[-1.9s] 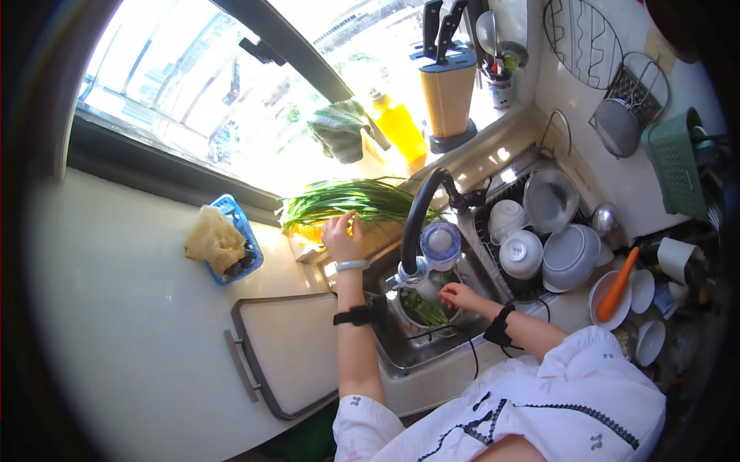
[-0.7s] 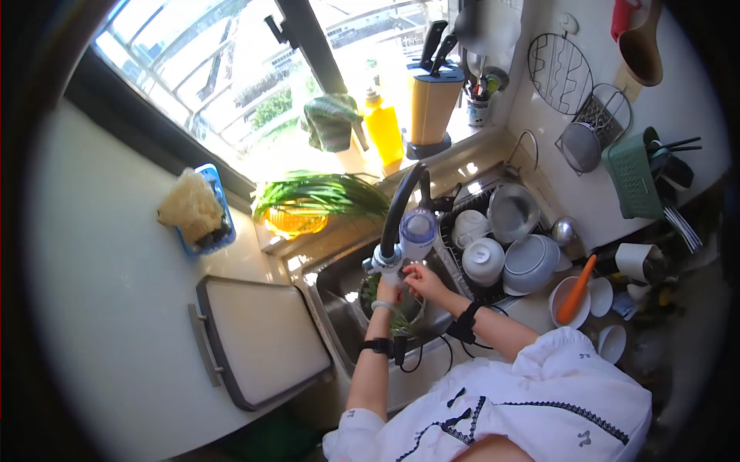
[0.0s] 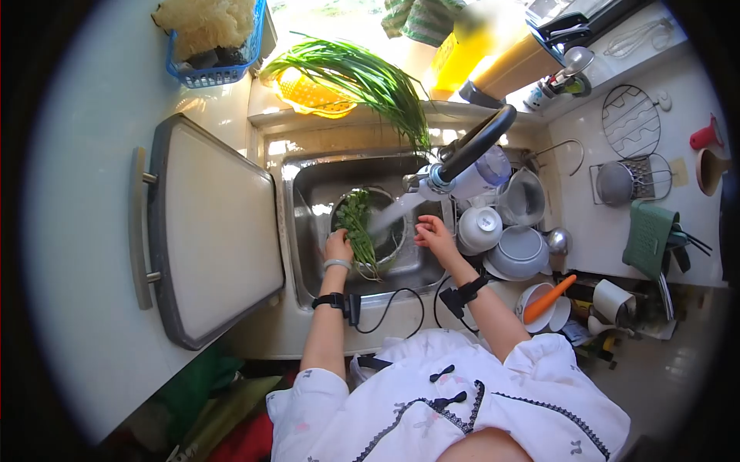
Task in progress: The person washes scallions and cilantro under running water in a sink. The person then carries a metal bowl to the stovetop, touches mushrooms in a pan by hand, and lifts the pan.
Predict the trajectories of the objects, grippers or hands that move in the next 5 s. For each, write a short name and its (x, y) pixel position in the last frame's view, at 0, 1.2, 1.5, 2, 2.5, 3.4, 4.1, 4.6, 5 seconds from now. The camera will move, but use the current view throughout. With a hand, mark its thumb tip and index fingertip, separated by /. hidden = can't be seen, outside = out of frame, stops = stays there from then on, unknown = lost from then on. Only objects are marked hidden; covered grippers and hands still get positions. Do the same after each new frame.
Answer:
single scallion stalk: hidden (381, 214) (394, 206) (384, 126) (362, 72) hidden hidden hidden hidden
left hand: (350, 237)/(349, 234) (379, 210)/(380, 198) (396, 190)/(396, 185) (353, 75)/(358, 77) (295, 39)/(292, 34) (359, 252)/(366, 240) (364, 251)/(377, 233) (363, 249)/(369, 241) (364, 248)/(372, 241)
right hand: (419, 229)/(419, 219) (390, 209)/(382, 209) (404, 196)/(396, 207) (416, 209)/(410, 215) (410, 230)/(405, 235) (381, 246)/(384, 241) (383, 243)/(386, 248) (379, 247)/(383, 250) (377, 249)/(382, 254)

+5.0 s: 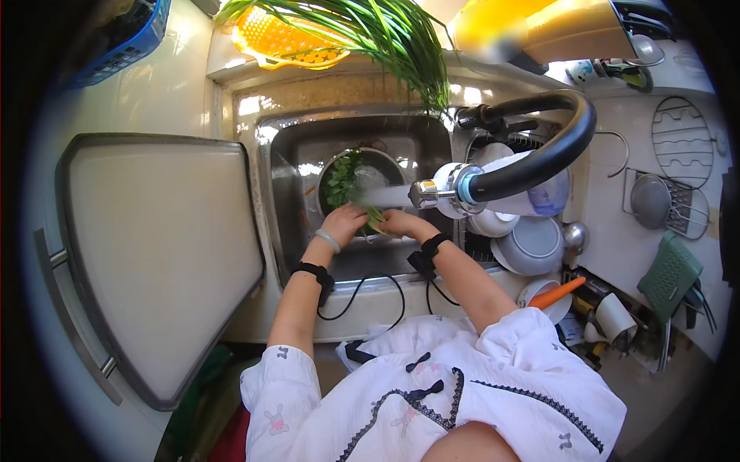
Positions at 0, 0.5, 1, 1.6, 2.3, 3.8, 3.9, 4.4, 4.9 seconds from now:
leafy cilantro bunch: (349, 191) (348, 186) (353, 198) (353, 198) (353, 198) (342, 196) (341, 196) (361, 200) (390, 208)
single scallion stalk: hidden (369, 171) (393, 195) (403, 198) (338, 71) hidden hidden hidden hidden
left hand: (357, 224)/(367, 216) (355, 197)/(358, 193) (372, 212)/(369, 197) (403, 151)/(400, 150) outside (358, 236)/(370, 227) (358, 238)/(366, 232) (351, 206)/(356, 200) (376, 222)/(389, 207)
right hand: (372, 223)/(378, 227) (383, 211)/(385, 192) (391, 180)/(382, 189) (428, 204)/(415, 212) (419, 213)/(412, 218) (386, 205)/(389, 203) (383, 214)/(388, 211) (394, 207)/(393, 219) (400, 222)/(409, 226)

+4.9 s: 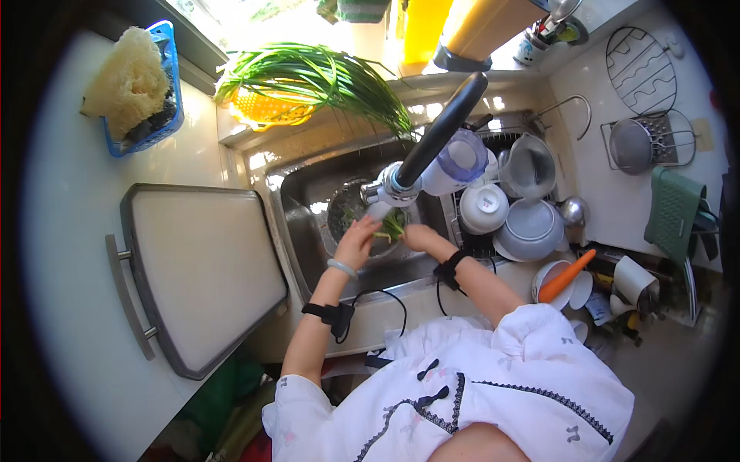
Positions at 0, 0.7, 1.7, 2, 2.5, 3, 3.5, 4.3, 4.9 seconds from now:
leafy cilantro bunch: (387, 225) (370, 231) (357, 219) (361, 239) (372, 244) (368, 245) (367, 243) (342, 210) (330, 239)
left hand: (371, 236)/(379, 221) (358, 222)/(363, 208) (366, 243)/(368, 235) (352, 234)/(349, 225) (371, 253)/(371, 247) (362, 253)/(362, 247) (357, 239)/(359, 238) (328, 196)/(326, 194) (309, 240)/(314, 235)
right hand: (398, 236)/(408, 238) (411, 197)/(398, 215) (427, 218)/(424, 231) (433, 288)/(428, 273) (409, 326)/(399, 325) (392, 382)/(387, 370) (438, 324)/(429, 313) (468, 274)/(462, 261) (377, 231)/(379, 214)

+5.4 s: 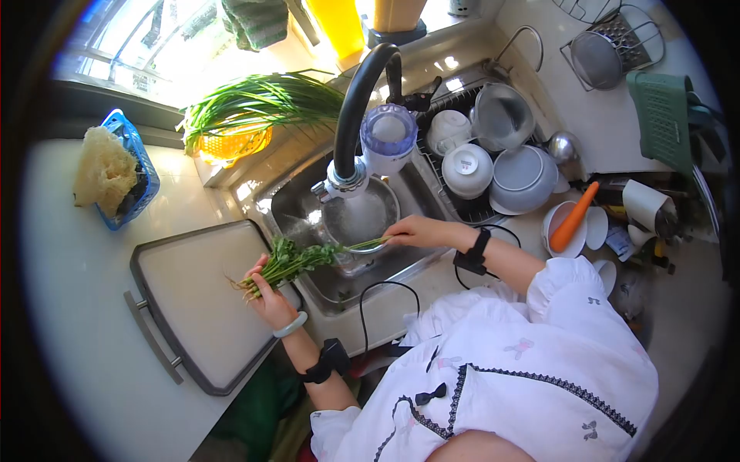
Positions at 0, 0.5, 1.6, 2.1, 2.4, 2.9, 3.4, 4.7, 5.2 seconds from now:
leafy cilantro bunch: (281, 264) (286, 275) (372, 275) (368, 294) (374, 298) (376, 305) (378, 302) (364, 282) (329, 231)
loose cilantro sprig: (356, 246) (422, 204) (365, 244) hidden hidden hidden hidden hidden hidden
left hand: (253, 276)/(260, 268) (269, 273)/(272, 268) (361, 268)/(359, 246) (351, 281)/(352, 253) (337, 282)/(356, 259) (341, 288)/(354, 280) (331, 292)/(343, 277) (379, 280)/(367, 255) (325, 216)/(327, 210)
right hand: (392, 241)/(384, 239) (430, 208)/(424, 196) (368, 250)/(367, 243) (365, 284)/(362, 272) (371, 290)/(369, 276) (377, 301)/(372, 288) (378, 284)/(376, 269) (355, 282)/(351, 268) (388, 260)/(381, 244)

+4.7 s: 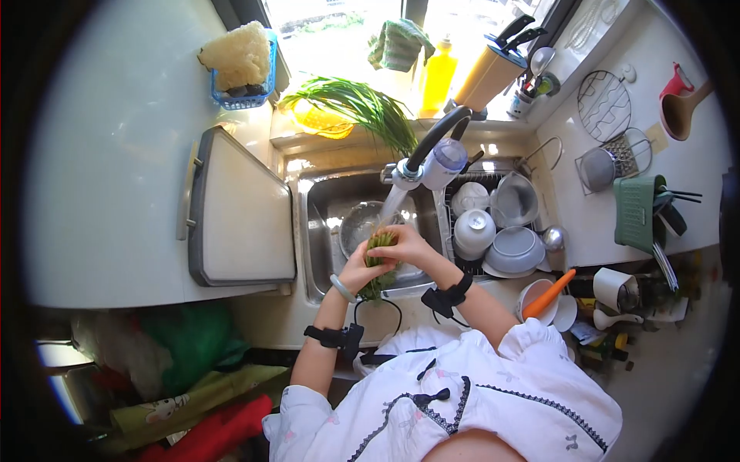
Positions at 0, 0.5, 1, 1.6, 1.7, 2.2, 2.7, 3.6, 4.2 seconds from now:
leafy cilantro bunch: (378, 260) (356, 227) (375, 255) (378, 249) (377, 244) (371, 244) (366, 239) (385, 210) (418, 242)
left hand: (391, 263)/(388, 242) (359, 211)/(361, 209) (368, 238)/(362, 238) (387, 253)/(395, 248) (387, 245)/(395, 241) (350, 238)/(340, 222) (318, 277)/(310, 265) (295, 299)/(286, 287) (305, 280)/(299, 268)
right hand: (374, 253)/(374, 244) (395, 263)/(392, 252) (420, 259)/(418, 252) (375, 239)/(375, 234) (379, 233)/(379, 229) (382, 235)/(380, 231) (383, 241)/(382, 237) (403, 201)/(400, 198) (424, 228)/(424, 226)

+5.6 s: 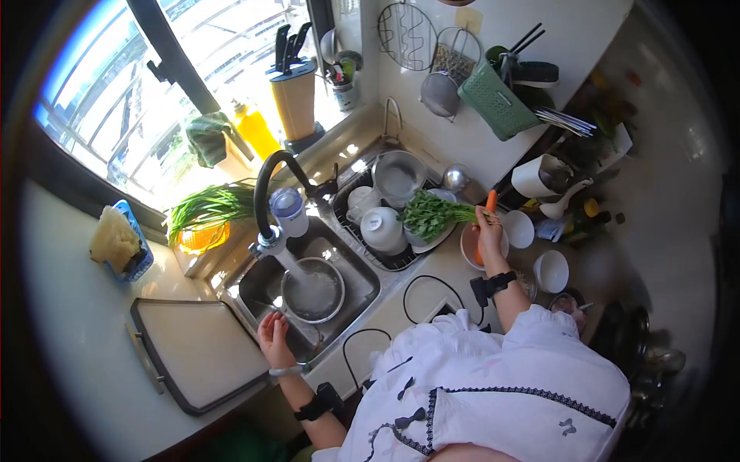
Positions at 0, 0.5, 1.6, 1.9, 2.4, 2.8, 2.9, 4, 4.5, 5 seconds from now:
stainless steel bowl: (312, 290) (312, 290) (310, 286) (306, 281) (262, 303) (241, 327) (234, 335) (325, 356) (348, 369) (464, 361)
left hand: (276, 321)/(271, 313) (292, 269)/(288, 263) (310, 312)/(307, 313) (302, 304)/(298, 306) (265, 325)/(265, 331) (253, 373)/(255, 382) (249, 381)/(252, 390) (307, 391)/(303, 391) (326, 403)/(321, 402) (445, 386)/(438, 382)
right hand: (477, 210)/(476, 209) (484, 232)/(478, 228) (319, 181)/(326, 160) (333, 191)/(340, 170) (389, 231)/(385, 210) (384, 252)/(375, 225) (389, 257)/(380, 229) (375, 335)/(374, 336) (451, 375)/(441, 372) (559, 392)/(553, 389)

